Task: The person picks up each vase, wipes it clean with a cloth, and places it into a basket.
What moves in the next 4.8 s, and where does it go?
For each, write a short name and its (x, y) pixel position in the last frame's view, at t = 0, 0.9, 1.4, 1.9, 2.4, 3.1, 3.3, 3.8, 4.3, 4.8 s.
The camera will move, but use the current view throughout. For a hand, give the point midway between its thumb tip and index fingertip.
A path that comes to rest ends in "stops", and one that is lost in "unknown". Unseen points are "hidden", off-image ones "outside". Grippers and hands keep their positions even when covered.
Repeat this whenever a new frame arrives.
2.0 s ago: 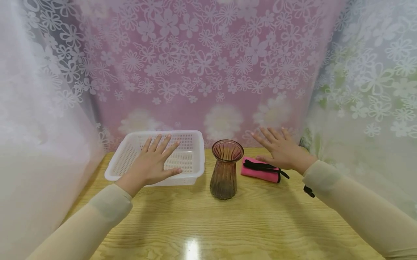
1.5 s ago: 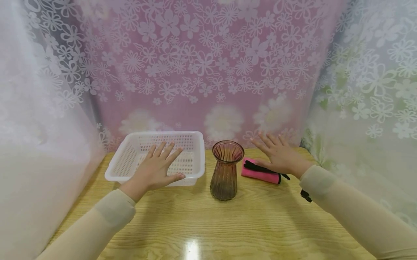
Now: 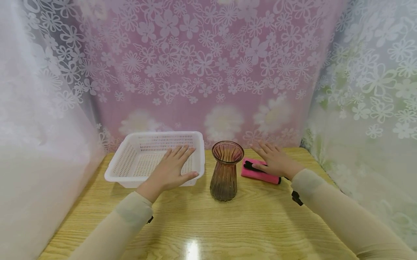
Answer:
left hand: (201, 159) (213, 154) (217, 150) (223, 148) (228, 149) stops
right hand: (256, 156) (254, 158) (253, 159) (252, 164) (252, 165) (250, 167) (251, 167) (254, 167) (258, 160) (259, 153)

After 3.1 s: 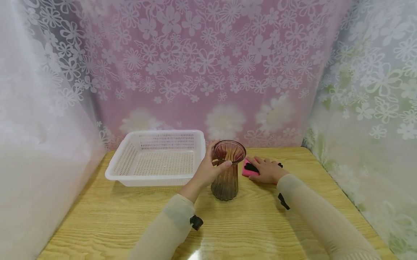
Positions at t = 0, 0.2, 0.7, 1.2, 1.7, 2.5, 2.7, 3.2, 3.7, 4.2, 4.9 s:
pink cloth with black trim: (259, 170) (259, 171) (261, 174) (265, 171) (266, 167) (263, 155) (260, 154) (252, 159) (247, 161) (244, 165) (241, 172)
right hand: (252, 167) (252, 167) (256, 167) (260, 160) (261, 152) (265, 141) (264, 141) (260, 149) (262, 150) (259, 153) (251, 156)

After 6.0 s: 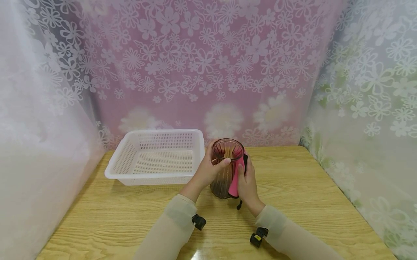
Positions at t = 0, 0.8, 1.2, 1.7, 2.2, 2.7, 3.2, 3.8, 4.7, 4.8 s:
pink cloth with black trim: (237, 175) (238, 178) (241, 182) (243, 183) (246, 180) (254, 167) (259, 157) (258, 151) (248, 154) (247, 154)
right hand: (246, 156) (243, 159) (242, 162) (240, 165) (244, 163) (257, 147) (264, 136) (265, 133) (260, 142) (260, 143)

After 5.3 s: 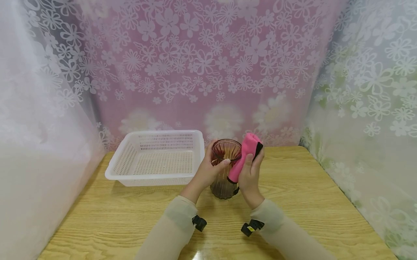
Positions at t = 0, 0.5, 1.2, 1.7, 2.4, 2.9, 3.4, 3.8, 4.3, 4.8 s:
pink cloth with black trim: (244, 157) (243, 160) (241, 164) (238, 168) (238, 173) (238, 177) (240, 181) (242, 184) (245, 182) (250, 175)
right hand: (259, 146) (258, 147) (250, 147) (246, 149) (244, 152) (243, 158) (241, 163) (242, 167) (246, 166) (253, 157)

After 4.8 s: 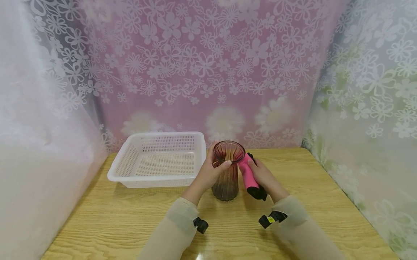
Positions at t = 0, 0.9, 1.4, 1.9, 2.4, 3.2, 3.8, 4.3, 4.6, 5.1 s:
pink cloth with black trim: (251, 177) (253, 164) (250, 161) (247, 159) (244, 161) (240, 166) (239, 170) (239, 175) (240, 178) (242, 182)
right hand: (254, 159) (263, 145) (262, 145) (261, 145) (256, 148) (251, 150) (248, 152) (246, 156) (246, 159) (245, 164)

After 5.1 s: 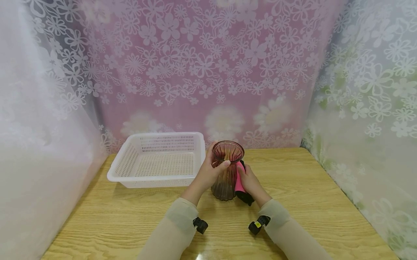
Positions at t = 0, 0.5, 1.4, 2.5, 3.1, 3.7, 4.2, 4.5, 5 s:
pink cloth with black trim: (241, 182) (243, 184) (250, 178) (253, 161) (248, 160) (244, 161) (242, 164) (240, 165) (238, 168)
right hand: (244, 164) (244, 169) (253, 161) (262, 144) (261, 145) (258, 147) (254, 149) (251, 151) (248, 152)

